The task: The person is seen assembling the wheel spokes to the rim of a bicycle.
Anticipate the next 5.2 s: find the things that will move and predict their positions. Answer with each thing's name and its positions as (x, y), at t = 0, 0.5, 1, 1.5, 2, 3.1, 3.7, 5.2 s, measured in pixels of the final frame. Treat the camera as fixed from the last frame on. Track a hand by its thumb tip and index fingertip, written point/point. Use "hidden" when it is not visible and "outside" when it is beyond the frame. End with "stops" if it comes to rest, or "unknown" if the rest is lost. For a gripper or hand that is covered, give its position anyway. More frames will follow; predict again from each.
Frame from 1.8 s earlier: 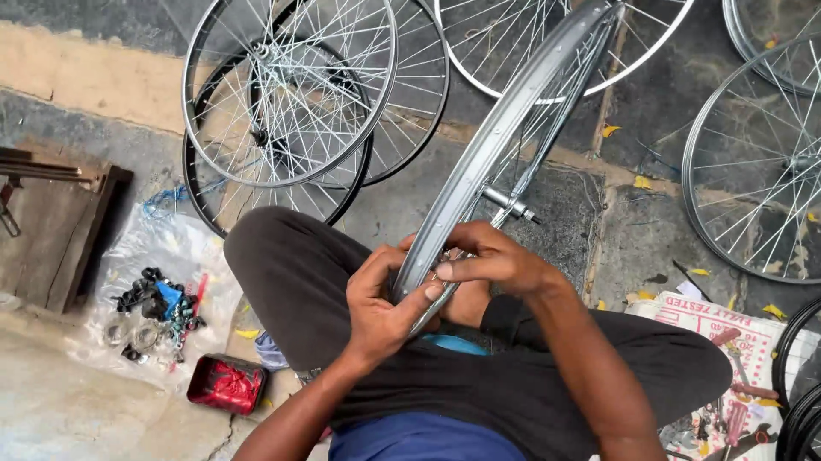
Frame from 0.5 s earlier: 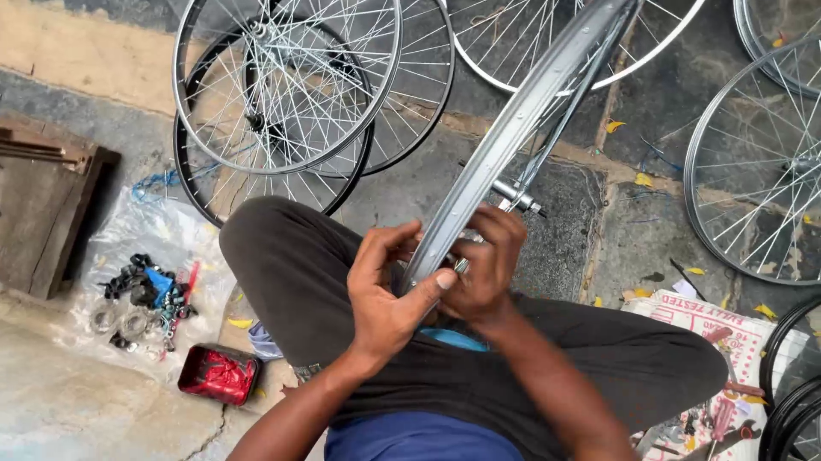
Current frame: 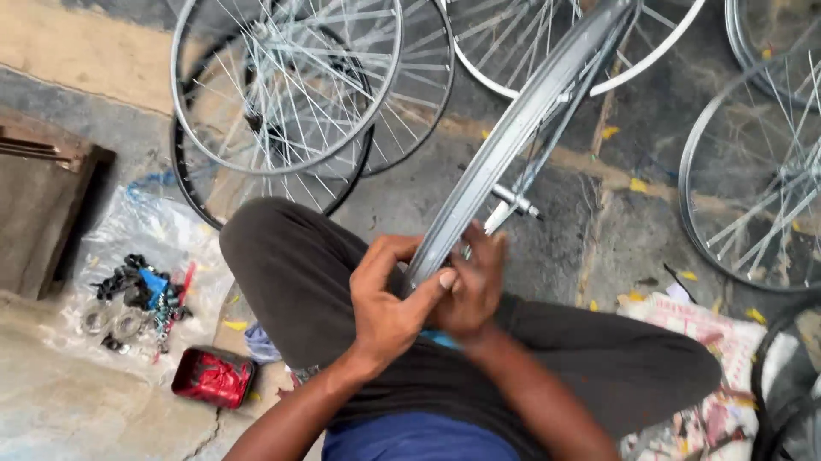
silver spoked bicycle wheel: (513, 164) (512, 169) (508, 161) (499, 170) (503, 159) (517, 180) (521, 173) (512, 174)
left hand: (451, 273)/(432, 239) (443, 272)/(424, 239) (432, 260)/(417, 231) (416, 275)/(397, 248) (426, 260)/(405, 219) (452, 280)/(444, 243) (453, 274)/(441, 236) (450, 277)/(440, 250)
right hand: (431, 274)/(448, 252) (424, 264)/(443, 247) (445, 240)/(463, 213) (415, 272)/(402, 227) (409, 248)/(428, 232) (436, 266)/(456, 247) (453, 264)/(461, 239) (454, 257)/(464, 225)

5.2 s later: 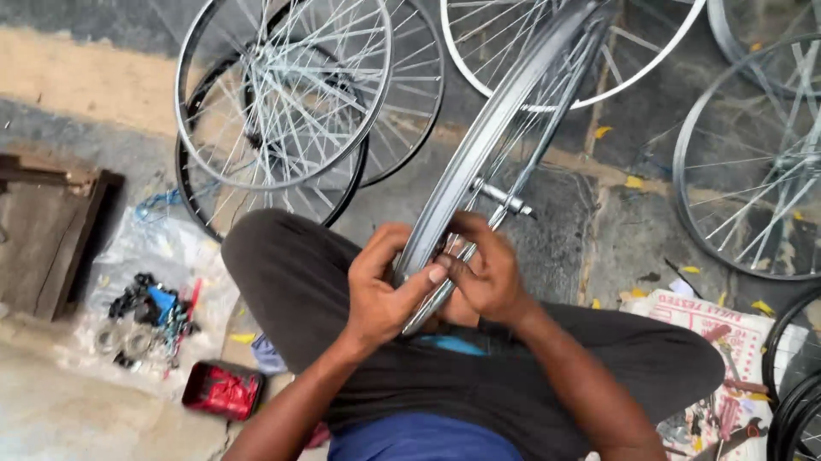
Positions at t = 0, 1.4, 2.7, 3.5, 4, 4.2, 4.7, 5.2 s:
left hand: (442, 272)/(432, 246) (443, 273)/(435, 243) (432, 277)/(411, 250) (447, 277)/(427, 250) (444, 280)/(426, 244) (445, 274)/(417, 239) (453, 278)/(433, 250) (452, 244)/(438, 198)
right hand: (446, 252)/(455, 221) (442, 264)/(450, 247) (429, 269)/(419, 226) (444, 254)/(451, 232) (448, 254)/(446, 226) (434, 255)/(451, 238) (455, 257)/(456, 232) (476, 258)/(480, 240)

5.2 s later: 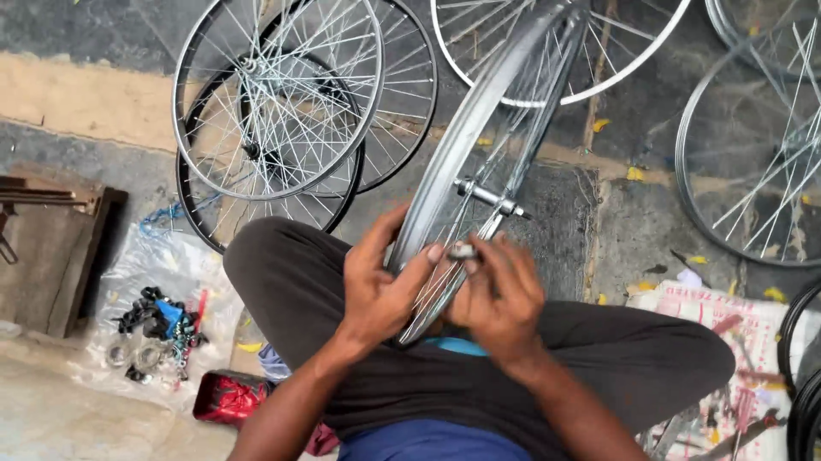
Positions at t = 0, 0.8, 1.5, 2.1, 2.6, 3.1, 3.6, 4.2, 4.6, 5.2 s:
silver spoked bicycle wheel: (488, 173) (488, 165) (470, 166) (474, 160) (471, 167) (471, 162) (489, 174) (481, 162) (481, 170) (476, 167)
small metal spoke key: (462, 251) hidden hidden (442, 265) (443, 258) (444, 250) hidden hidden hidden hidden
left hand: (434, 247)/(418, 201) (425, 284)/(408, 257) (422, 276)/(403, 249) (433, 289)/(424, 253) (433, 285)/(422, 247) (430, 277)/(407, 246) (439, 269)/(421, 239) (418, 277)/(396, 250) (426, 276)/(409, 233) (431, 267)/(401, 231)
right hand: (462, 260)/(464, 241) (413, 260)/(424, 245) (418, 259)/(413, 220) (430, 276)/(449, 243) (422, 281)/(440, 250) (407, 268)/(428, 252) (445, 250)/(456, 224) (415, 260)/(413, 228) (424, 270)/(431, 238) (408, 254)/(426, 240)

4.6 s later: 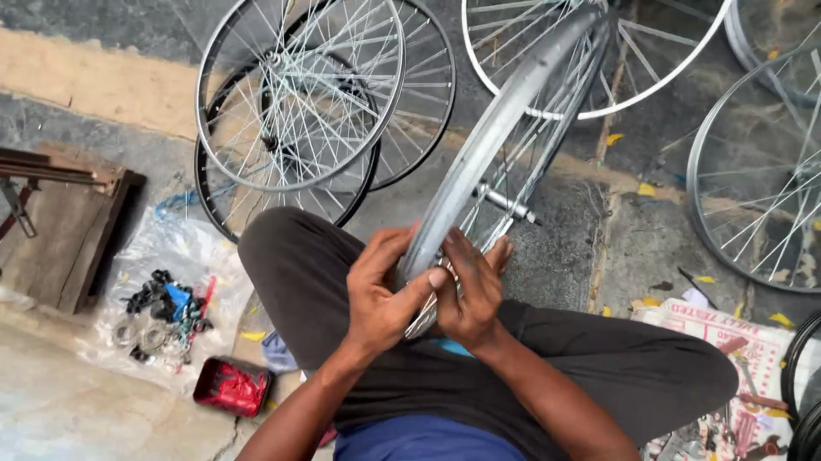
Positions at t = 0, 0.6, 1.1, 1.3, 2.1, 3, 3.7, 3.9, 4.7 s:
silver spoked bicycle wheel: (503, 174) (500, 170) (502, 171) (508, 173) (510, 202) (493, 193) (503, 185) (514, 186) (510, 190)
small metal spoke key: hidden hidden (471, 249) (474, 252) (485, 262) hidden (479, 248) (484, 252) hidden
left hand: (441, 273)/(426, 230) (446, 265)/(420, 227) (454, 274)/(433, 253) (453, 278)/(436, 254) (466, 255)/(453, 225) (453, 279)/(443, 252) (464, 271)/(444, 249) (465, 278)/(452, 243) (457, 282)/(431, 255)
right hand: (437, 269)/(447, 238) (423, 251)/(443, 238) (458, 262)/(454, 228) (457, 262)/(448, 231) (478, 262)/(491, 242) (465, 263)/(472, 235) (458, 260)/(467, 228) (440, 269)/(465, 253) (452, 266)/(448, 232)

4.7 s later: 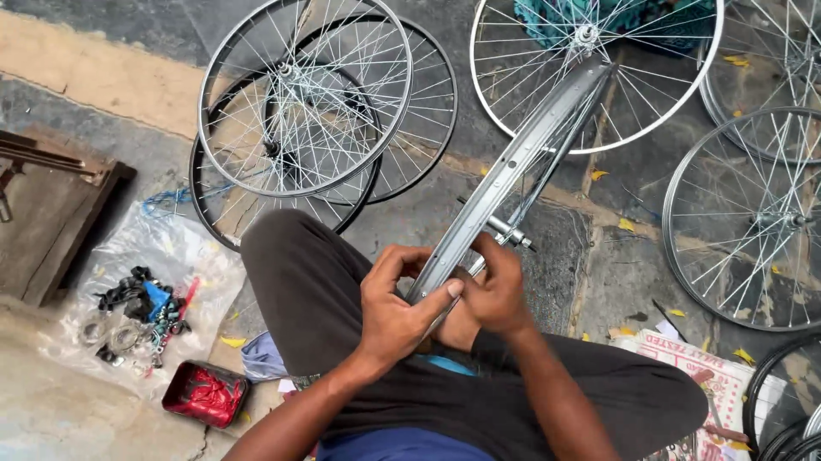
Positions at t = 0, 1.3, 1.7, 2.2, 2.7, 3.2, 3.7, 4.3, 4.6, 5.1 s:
silver spoked bicycle wheel: (505, 202) (505, 203) (508, 205) (486, 204) (495, 195) (505, 192) (505, 196) (509, 203) (515, 200) (504, 210)
small metal spoke key: hidden (460, 283) (462, 266) (465, 248) hidden hidden hidden hidden hidden hidden
left hand: (455, 285)/(432, 259) (455, 269)/(432, 235) (463, 281)/(441, 258) (454, 236)/(439, 214) (447, 288)/(426, 269) (456, 276)/(440, 248) (454, 286)/(452, 255) (452, 282)/(431, 260) (457, 286)/(450, 255) (452, 285)/(432, 253)
right hand: (448, 272)/(445, 241) (435, 260)/(455, 252) (457, 269)/(458, 239) (456, 262)/(473, 245) (443, 286)/(435, 252) (435, 279)/(461, 264) (445, 280)/(462, 271) (447, 275)/(466, 262) (443, 283)/(456, 272) (455, 276)/(453, 237)

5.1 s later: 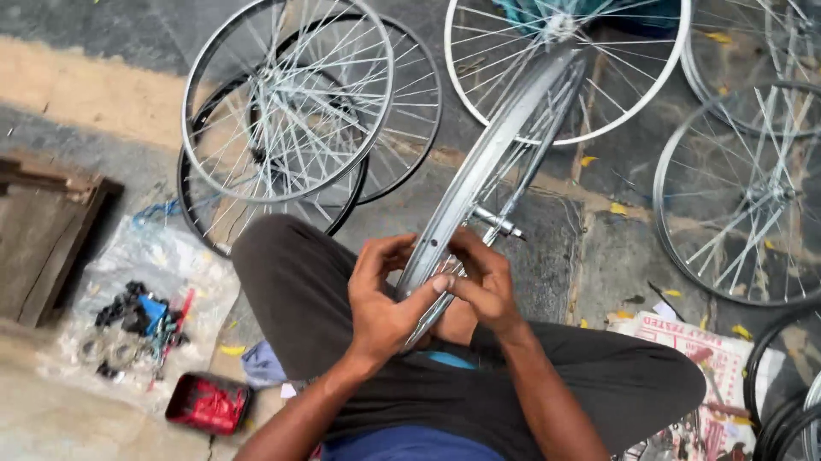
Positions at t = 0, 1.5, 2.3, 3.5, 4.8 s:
silver spoked bicycle wheel: (493, 196) (501, 204) (492, 197) (463, 193) (533, 231)
left hand: (443, 276)/(421, 244) (483, 223)/(472, 199) (439, 300)/(412, 267) (425, 304)/(401, 294) (505, 249)/(473, 228)
right hand: (447, 266)/(444, 226) (454, 267)/(463, 242) (443, 284)/(440, 244) (430, 304)/(418, 260) (585, 202)/(574, 198)

